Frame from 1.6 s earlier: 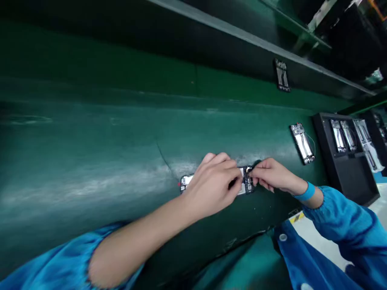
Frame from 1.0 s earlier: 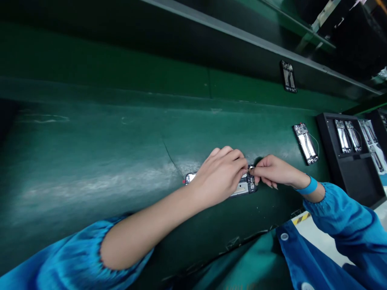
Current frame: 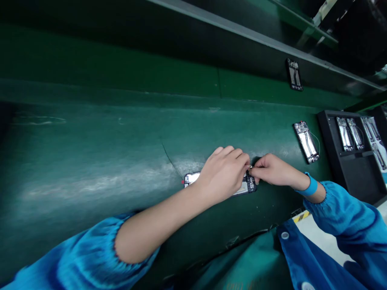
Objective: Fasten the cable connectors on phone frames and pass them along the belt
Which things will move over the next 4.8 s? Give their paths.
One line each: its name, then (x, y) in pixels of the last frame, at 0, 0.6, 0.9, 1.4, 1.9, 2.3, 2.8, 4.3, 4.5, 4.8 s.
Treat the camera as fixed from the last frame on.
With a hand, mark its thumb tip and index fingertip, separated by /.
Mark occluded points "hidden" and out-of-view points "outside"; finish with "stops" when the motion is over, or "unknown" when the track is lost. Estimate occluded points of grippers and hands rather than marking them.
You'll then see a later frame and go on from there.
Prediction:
open phone frame: (220, 182) (221, 183) (221, 183) (221, 179) (221, 179) (221, 178) (222, 178) (227, 157) stops
thin dark pick tool: hidden hidden hidden (266, 160) (262, 161) (261, 162) (262, 158) (247, 134) (243, 133) (242, 133)
left hand: (246, 164)/(244, 169) (243, 200)/(248, 172) (244, 201)/(249, 172) (244, 192)/(248, 169) (243, 191)/(248, 168) (243, 191)/(248, 168) (243, 189)/(244, 169) (238, 189)/(246, 179) stops
right hand: (251, 173)/(257, 183) (262, 163)/(260, 166) (264, 166)/(259, 171) (258, 159)/(266, 173) (254, 158)/(261, 171) (253, 160)/(259, 171) (255, 154)/(263, 168) (241, 138)/(249, 150) (238, 140)/(248, 150) (237, 141)/(246, 150)

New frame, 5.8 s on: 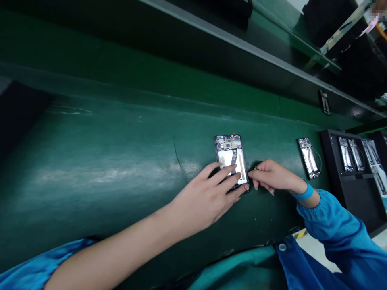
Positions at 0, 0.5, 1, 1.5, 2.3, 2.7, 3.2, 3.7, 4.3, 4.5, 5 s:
open phone frame: (232, 164) (232, 164) (231, 163) (230, 171) (225, 169) (229, 168) (235, 169) (246, 171) (253, 89) (262, 88) (262, 88)
open phone frame: (308, 158) (308, 158) (308, 158) (308, 158) (308, 158) (308, 158) (308, 158) (308, 158) (295, 159) (251, 164) (233, 171)
left hand: (237, 196)/(247, 189) (239, 195)/(246, 189) (237, 199)/(246, 189) (245, 172)/(237, 161) (245, 174)/(236, 163) (245, 174)/(247, 167) (245, 180)/(249, 170) (244, 188)/(248, 173) (254, 106)/(258, 92) (257, 171)/(268, 143) (250, 159)/(250, 156)
right hand: (248, 175)/(256, 188) (248, 181)/(257, 191) (248, 177)/(255, 191) (256, 170)/(265, 184) (252, 171)/(255, 180) (252, 170)/(256, 181) (254, 173)/(258, 182) (255, 167)/(259, 180) (295, 175)/(305, 172) (270, 177)/(276, 162) (248, 184)/(260, 175)

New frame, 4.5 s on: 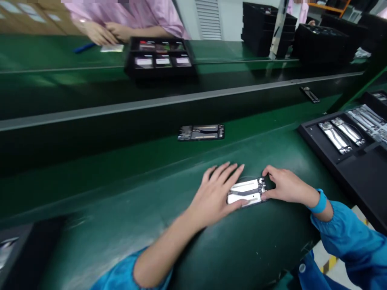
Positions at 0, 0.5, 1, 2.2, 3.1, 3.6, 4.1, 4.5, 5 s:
open phone frame: (239, 193) (224, 208) (218, 211) (219, 210) (213, 212) (217, 212) (216, 212) (217, 214) (220, 215)
thin dark pick tool: hidden hidden hidden hidden hidden (247, 190) (245, 184) (244, 177) (242, 178)
left hand: (244, 199)/(244, 167) (231, 191)/(233, 187) (233, 194)/(233, 197) (232, 195)/(234, 199) (231, 209)/(233, 195) (239, 217)/(238, 193) (238, 215)/(237, 194) (235, 214)/(234, 195) (205, 205)/(210, 204)
right hand: (264, 196)/(265, 177) (243, 214)/(253, 199) (247, 197)/(252, 203) (244, 192)/(249, 200) (242, 195)/(238, 200) (239, 192)/(252, 203) (237, 184)/(249, 194) (237, 187)/(248, 196) (241, 191)/(246, 201)

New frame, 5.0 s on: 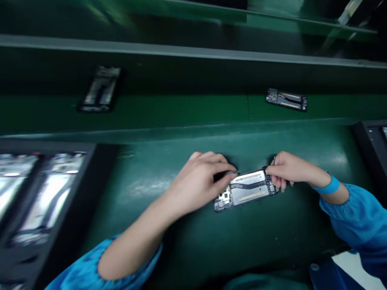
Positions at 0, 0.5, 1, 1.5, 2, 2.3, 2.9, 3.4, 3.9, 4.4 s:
open phone frame: (245, 189) (245, 188) (245, 190) (247, 190) (249, 190) (252, 191) (262, 190) (272, 190) (273, 187) (267, 126)
left hand: (236, 177)/(238, 176) (229, 177)/(229, 183) (230, 176)/(232, 183) (231, 176)/(232, 182) (253, 166)/(257, 174) (258, 166)/(260, 171) (259, 161)/(258, 161) (265, 165)/(265, 165) (263, 163)/(263, 163) (210, 115)/(188, 97)
right hand: (268, 174)/(274, 186) (267, 175)/(274, 188) (266, 175)/(273, 187) (266, 175)/(273, 187) (266, 174)/(271, 185) (265, 173)/(270, 184) (266, 157)/(269, 165) (269, 161)/(281, 174) (270, 160)/(280, 171) (284, 119)/(285, 131)

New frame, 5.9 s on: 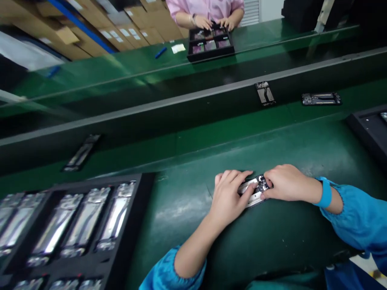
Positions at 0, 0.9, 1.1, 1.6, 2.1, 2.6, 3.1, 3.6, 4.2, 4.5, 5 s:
open phone frame: (245, 193) (233, 191) (232, 192) (231, 196) (229, 198) (220, 197) (230, 198) (229, 199) stops
left hand: (253, 185)/(253, 177) (254, 188)/(257, 192) (253, 187)/(257, 191) (254, 186)/(257, 190) (254, 179)/(258, 183) (253, 189)/(256, 180) (264, 208)/(261, 182) (263, 206)/(261, 182) (264, 206)/(262, 181) (263, 207)/(261, 182) (261, 203)/(260, 183)
right hand: (263, 197)/(273, 190) (267, 184)/(271, 195) (267, 182)/(272, 193) (265, 183)/(272, 193) (266, 184)/(272, 193) (264, 175)/(263, 188) (263, 191)/(266, 197) (262, 191)/(280, 201) (261, 174)/(272, 184) (262, 173)/(273, 184) (262, 177)/(274, 185)

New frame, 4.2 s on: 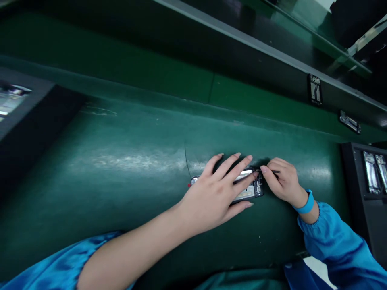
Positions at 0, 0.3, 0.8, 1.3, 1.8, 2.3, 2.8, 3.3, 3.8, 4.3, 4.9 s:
thin dark pick tool: (270, 171) (271, 171) (266, 171) (267, 164) (268, 168) (269, 170) (270, 166) (263, 164) (261, 168) stops
left hand: (251, 201)/(257, 174) (250, 201)/(256, 175) (249, 197)/(254, 175) (251, 199)/(254, 173) (251, 198)/(255, 176) (251, 199)/(256, 175) (250, 196)/(253, 175) (249, 196)/(253, 176) (212, 173)/(215, 175) (213, 170)/(213, 178) (214, 171)/(215, 177)
right hand: (264, 167)/(268, 181) (265, 166)/(270, 181) (258, 169)/(269, 183) (263, 157)/(269, 175) (264, 164)/(273, 180) (263, 166)/(269, 181) (265, 161)/(271, 179) (257, 172)/(265, 182) (256, 175)/(263, 189) stops

